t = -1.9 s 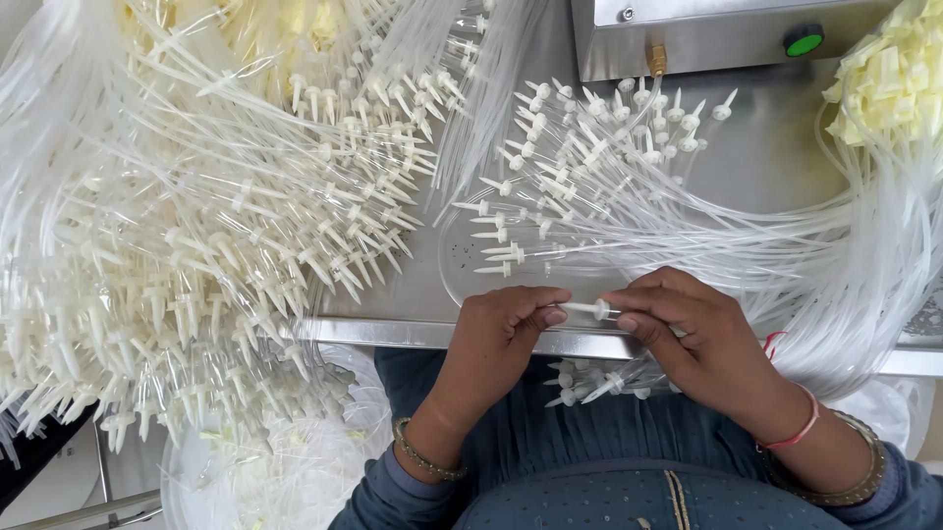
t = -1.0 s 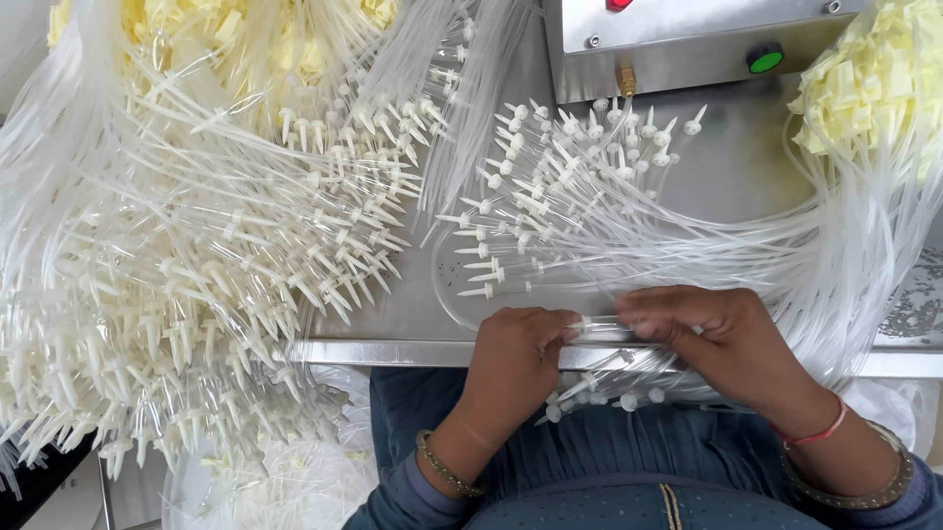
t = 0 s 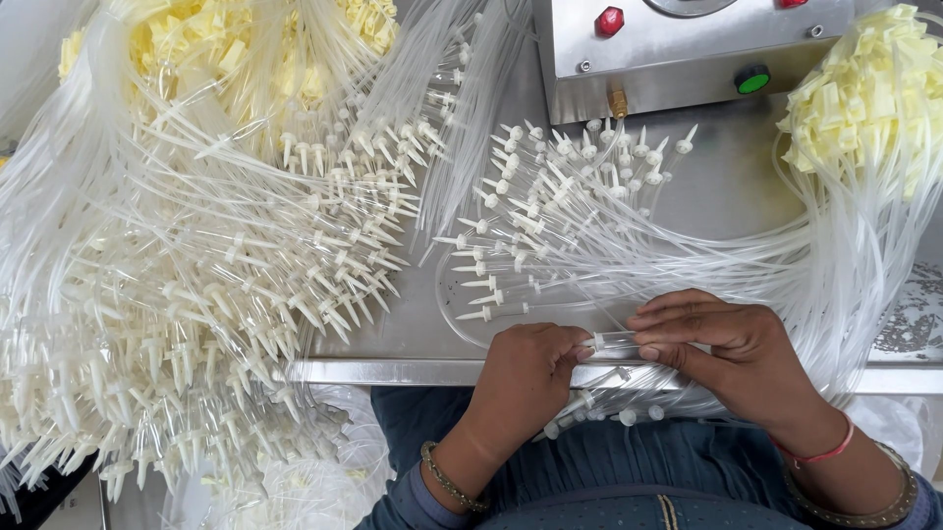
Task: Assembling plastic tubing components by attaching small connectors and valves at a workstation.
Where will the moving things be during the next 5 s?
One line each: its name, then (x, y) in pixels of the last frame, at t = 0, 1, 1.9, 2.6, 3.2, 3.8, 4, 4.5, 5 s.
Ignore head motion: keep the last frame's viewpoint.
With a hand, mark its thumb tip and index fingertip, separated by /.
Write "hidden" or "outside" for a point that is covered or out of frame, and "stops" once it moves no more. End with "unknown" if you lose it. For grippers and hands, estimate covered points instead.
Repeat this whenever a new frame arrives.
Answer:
clear tubing set with white spike: (600, 343) (600, 343) (614, 358) hidden hidden hidden hidden hidden hidden
clear tubing set with white spike: hidden hidden hidden (558, 325) (540, 336) (556, 336) (563, 334) (557, 329) (551, 323)
thin clear air hose of the tester: (438, 297) (435, 300) (406, 292) (417, 296) (413, 300) (418, 302) stops
left hand: (576, 355)/(588, 338) (587, 353)/(587, 342) (471, 328)/(488, 305) (514, 333)/(523, 310) (518, 348)/(532, 337) (541, 345)/(546, 332) (538, 344)/(543, 330) (541, 340)/(547, 326) (534, 335)/(543, 322)
right hand: (655, 360)/(641, 340) (663, 353)/(649, 336) (655, 375)/(627, 356) (589, 346)/(573, 320) (574, 350)/(552, 326) (613, 351)/(594, 334) (618, 352)/(600, 338) (613, 336)/(597, 312) (633, 310)/(610, 289)

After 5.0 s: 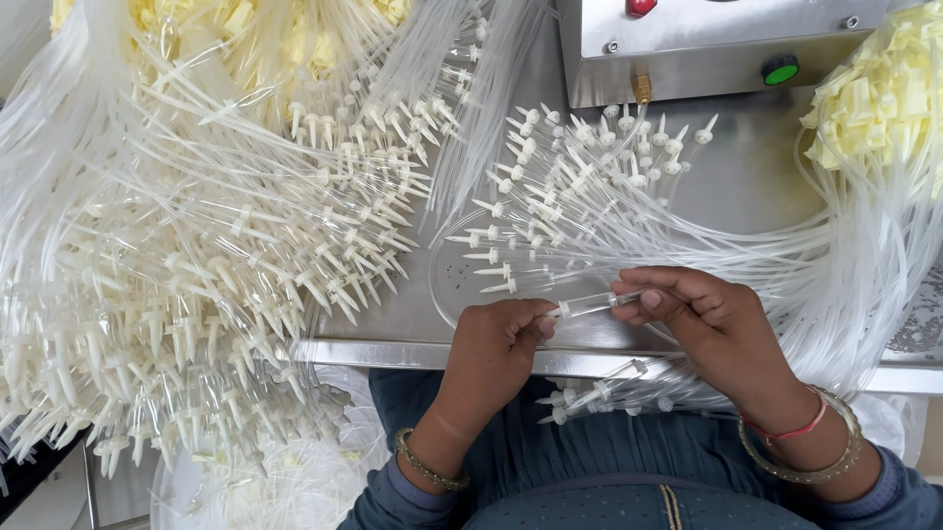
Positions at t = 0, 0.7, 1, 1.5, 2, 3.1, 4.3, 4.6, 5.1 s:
clear tubing set with white spike: (564, 309) (580, 321) (585, 321) (585, 322) (584, 326) (593, 334) (593, 335) (574, 332) (572, 345)
thin clear air hose of the tester: (432, 283) (436, 286) (440, 285) (438, 286) (440, 284) (454, 288) (456, 289) (444, 287) (436, 290)
left hand: (547, 320)/(557, 307) (560, 334)/(571, 313) (570, 335)/(579, 318) (562, 336)/(579, 295) (571, 335)/(572, 329) (584, 345)/(584, 337) (574, 344)/(585, 336) (551, 343)/(567, 330) (559, 356)/(562, 335)
right hand: (649, 298)/(625, 277) (641, 318)/(631, 307) (627, 318)/(619, 308) (633, 317)/(618, 306) (637, 323)/(624, 307) (638, 338)/(627, 326) (648, 334)/(635, 321) (658, 323)/(649, 309) (629, 357)/(598, 333)

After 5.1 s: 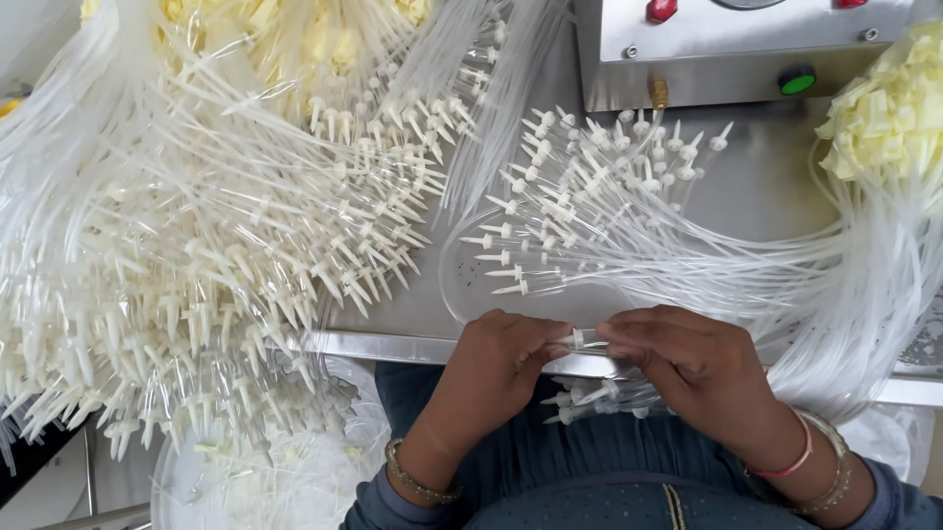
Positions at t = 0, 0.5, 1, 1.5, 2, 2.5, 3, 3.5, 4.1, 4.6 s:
clear tubing set with white spike: (522, 287) (522, 287) (546, 286) (573, 285) (577, 308) (564, 309) (588, 324) (588, 326) (591, 325) (592, 279)
thin clear air hose of the tester: (442, 280) (434, 278) (425, 261) (431, 264) (440, 268) (435, 271) (444, 280) (443, 281) (444, 282) (428, 270)
left hand: (564, 350)/(568, 329) (546, 337)/(567, 318) (513, 284)/(522, 266) (523, 301)/(533, 282) (538, 322)/(562, 295) (536, 316)/(557, 298) (576, 332)/(585, 316) (583, 335)/(586, 321) (584, 334)/(588, 325) (533, 313)/(536, 306)
right hand: (634, 352)/(605, 327) (635, 340)/(621, 322) (595, 348)/(577, 312) (603, 305)/(577, 273) (628, 332)/(585, 297) (648, 304)/(634, 284) (649, 329)/(631, 320) (652, 333)/(630, 319) (643, 333)/(631, 320) (689, 287)/(673, 277)

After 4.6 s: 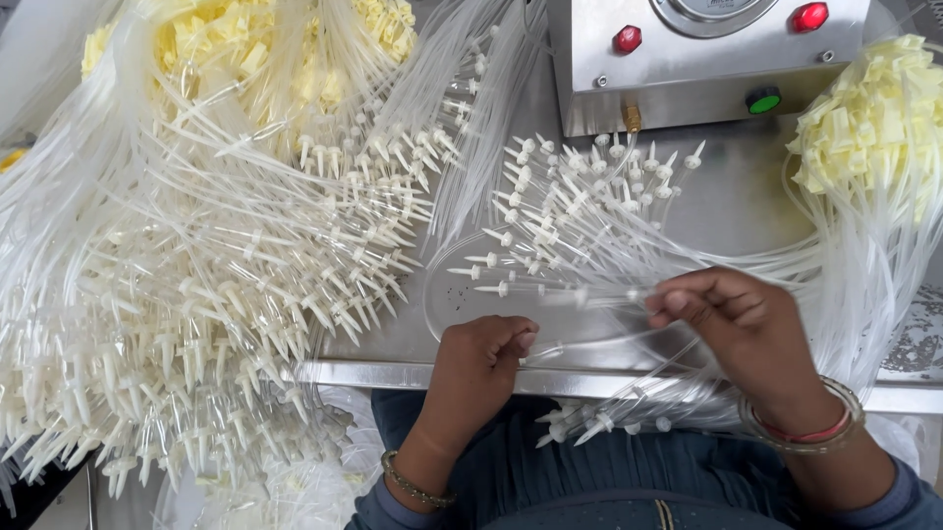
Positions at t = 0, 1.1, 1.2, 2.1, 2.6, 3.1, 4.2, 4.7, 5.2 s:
clear tubing set with white spike: hidden (558, 342) (557, 342) (579, 340) (579, 340) (583, 341) hidden hidden hidden
clear tubing set with white spike: (501, 289) (501, 289) (501, 289) (501, 289) (501, 289) (501, 289) (547, 341) (558, 340) (581, 343)
left hand: (527, 332)/(530, 325) (528, 354)/(548, 338) (534, 352)/(548, 343) (569, 344)/(573, 327) (569, 344)/(569, 341) (559, 344)/(562, 335) (527, 344)/(541, 327) (535, 348)/(551, 334) (569, 348)/(571, 338)
right hand: (677, 301)/(661, 293) (601, 371)/(565, 330) (603, 354)/(565, 329) (625, 353)/(611, 339) (623, 349)/(610, 337) (633, 344)/(622, 329) (616, 347)/(571, 324) (639, 313)/(627, 296) (629, 359)/(614, 346)

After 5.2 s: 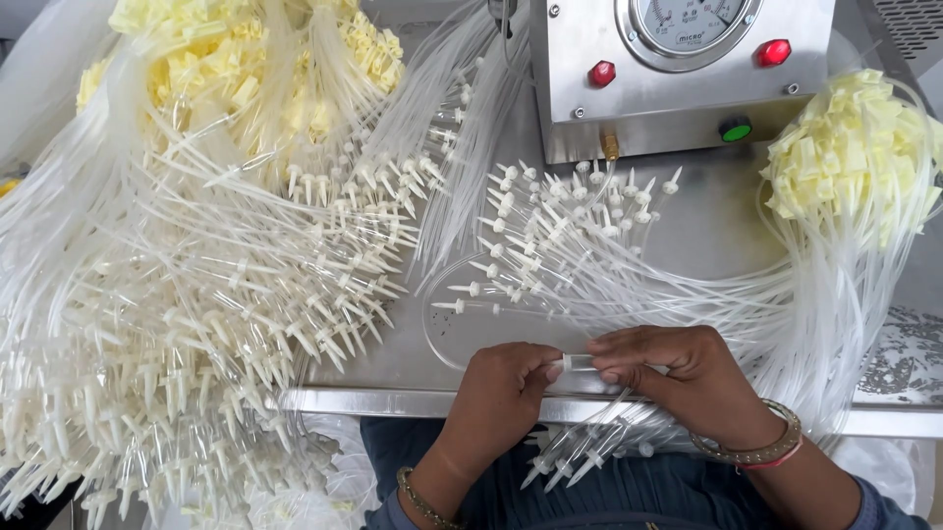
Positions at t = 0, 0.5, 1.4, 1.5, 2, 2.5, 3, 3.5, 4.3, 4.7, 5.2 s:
clear tubing set with white spike: (569, 362) (570, 360) (569, 362) (593, 323) hidden hidden hidden hidden hidden hidden hidden
clear tubing set with white spike: (458, 306) (458, 306) (458, 306) (458, 306) (447, 306) (527, 341) (518, 334) (559, 358) (559, 360) stops
left hand: (558, 367)/(560, 357) (561, 367)/(564, 361) (539, 374)/(557, 356) (507, 356)/(518, 336) (530, 384)/(536, 375) (510, 348)/(519, 329) (504, 345)/(513, 330) (532, 365)/(549, 348) (539, 373)/(553, 364) stops
right hand: (617, 377)/(603, 365) (618, 374)/(604, 357) (622, 366)/(606, 349) (645, 333)/(632, 316) (507, 337)/(475, 310) (621, 345)/(565, 328) (613, 322)/(597, 301) (609, 365)/(591, 351) (609, 367)/(586, 355) stops

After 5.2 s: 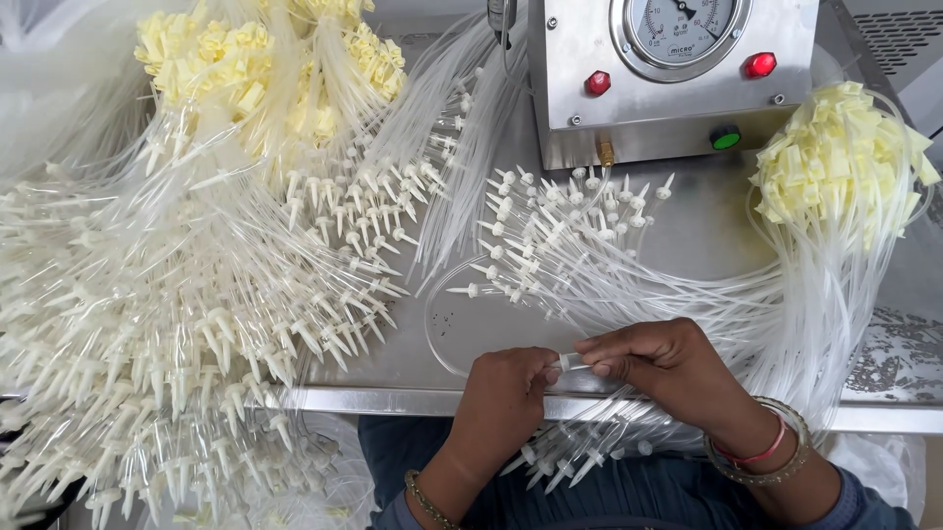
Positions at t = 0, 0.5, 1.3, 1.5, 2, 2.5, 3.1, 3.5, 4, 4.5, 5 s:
clear tubing set with white spike: (566, 362) (567, 363) (540, 353) (552, 367) hidden hidden hidden hidden hidden hidden hidden
clear tubing set with white spike: (471, 290) (471, 290) (471, 290) (471, 290) (473, 288) (538, 326) (533, 344) (536, 341) (553, 352) (555, 357) (557, 361)
left hand: (546, 371)/(557, 363) (548, 375)/(559, 366) (523, 368)/(535, 356) (530, 374)/(542, 360) (545, 381)/(552, 368) (508, 344)/(520, 325) (519, 361)/(534, 342) (518, 354)/(525, 344) (532, 360)/(549, 346) (545, 361)/(550, 356) (547, 365)/(551, 360)
right hand: (605, 369)/(588, 357) (608, 370)/(588, 358) (641, 340)/(622, 328) (599, 363)/(581, 341) (509, 307)/(488, 282) (579, 333)/(545, 306) (578, 350)/(538, 326) (613, 314)/(594, 305) (593, 358)/(577, 341) (592, 362)/(578, 345) (595, 366)/(579, 349)

